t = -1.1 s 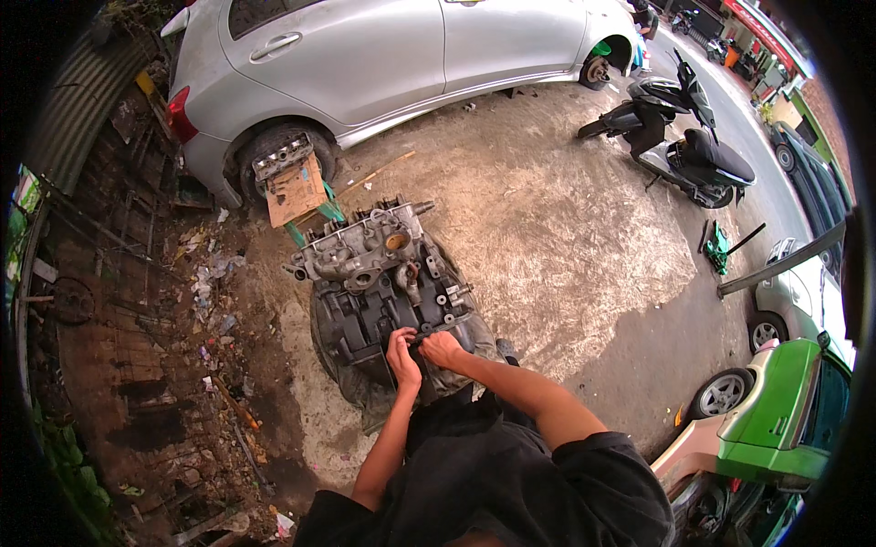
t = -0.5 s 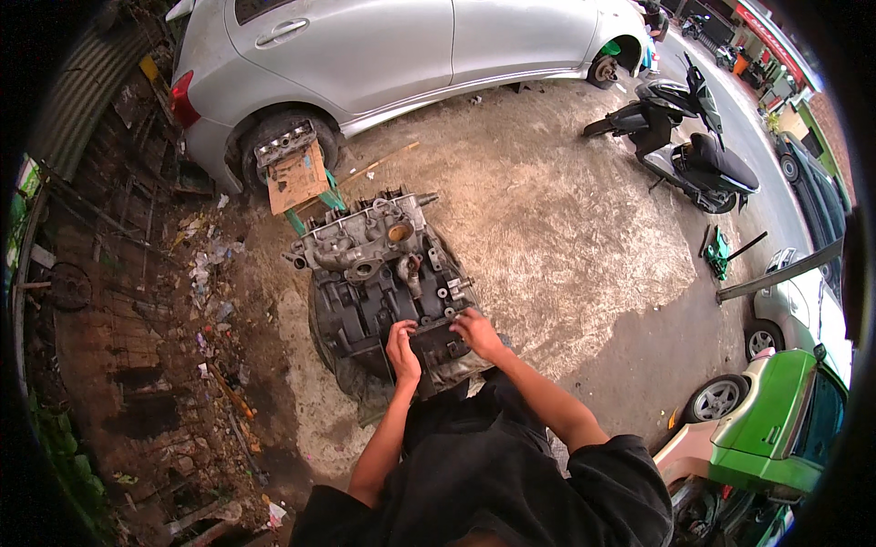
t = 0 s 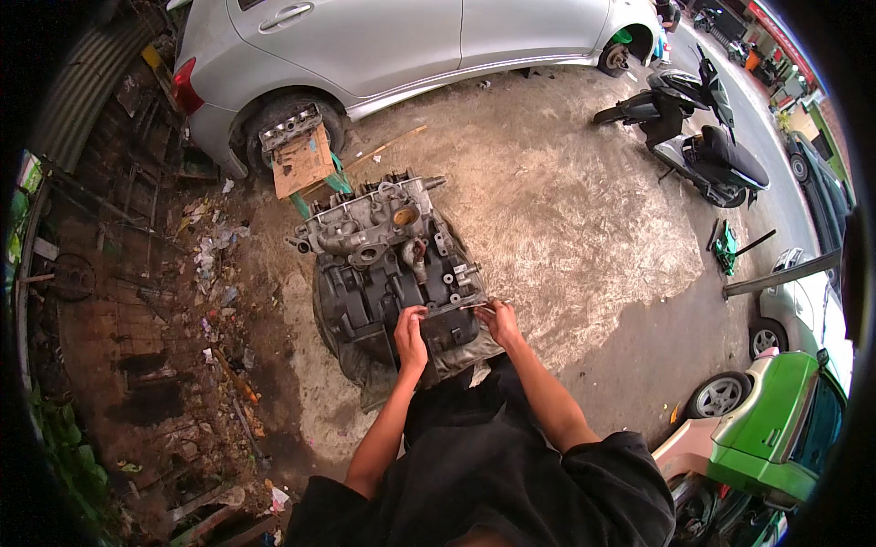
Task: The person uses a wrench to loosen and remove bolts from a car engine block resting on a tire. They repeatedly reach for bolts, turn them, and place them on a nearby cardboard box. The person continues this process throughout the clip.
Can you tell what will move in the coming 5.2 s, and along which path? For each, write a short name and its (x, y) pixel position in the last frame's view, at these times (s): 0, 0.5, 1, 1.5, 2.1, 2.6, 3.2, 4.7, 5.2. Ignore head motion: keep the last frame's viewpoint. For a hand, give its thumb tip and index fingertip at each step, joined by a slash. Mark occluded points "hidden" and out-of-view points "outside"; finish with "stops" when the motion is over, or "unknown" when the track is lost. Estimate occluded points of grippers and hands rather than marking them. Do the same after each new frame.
right hand: (492, 299)/(487, 300) (490, 294)/(483, 296) (489, 292)/(480, 296) (490, 294)/(490, 293) (447, 320)/(450, 316) (496, 297)/(501, 290) (495, 298)/(499, 291) (434, 333)/(430, 324) (433, 336)/(431, 331)

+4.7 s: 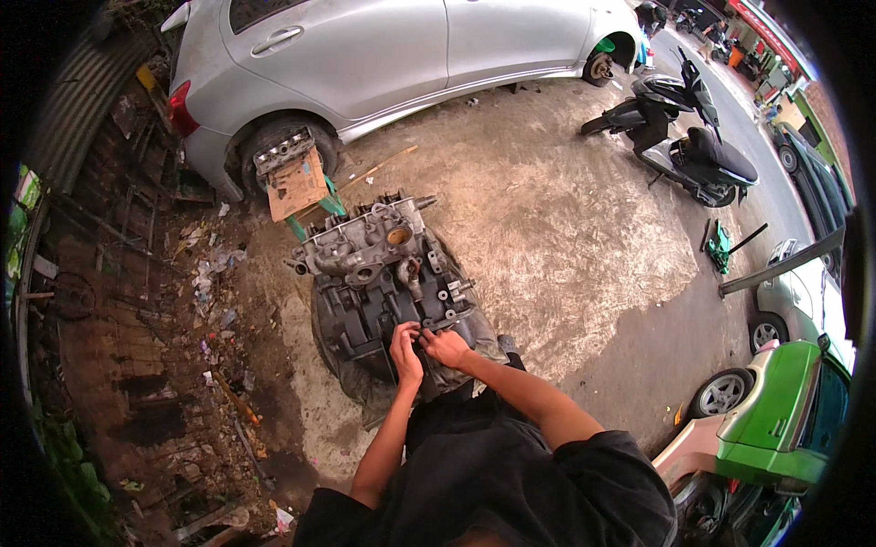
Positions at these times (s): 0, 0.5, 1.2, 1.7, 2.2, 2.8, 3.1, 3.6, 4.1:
metal socket wrench: (448, 321) (448, 321) (446, 323) (482, 324) (474, 322) (463, 319) (461, 318) (464, 319) (442, 325)
left hand: (404, 330)/(417, 326) (404, 330)/(417, 325) (404, 329)/(417, 325) (416, 327)/(426, 326) (424, 327)/(434, 327) (423, 326)/(433, 326) (421, 326)/(432, 326) (418, 325)/(431, 325) (407, 329)/(421, 324)
right hand: (432, 349)/(427, 341) (431, 352)/(428, 347) (440, 347)/(437, 338) (496, 312)/(500, 303) (490, 313)/(493, 308) (486, 312)/(490, 309) (485, 311)/(485, 311) (490, 312)/(495, 309) (437, 349)/(434, 337)

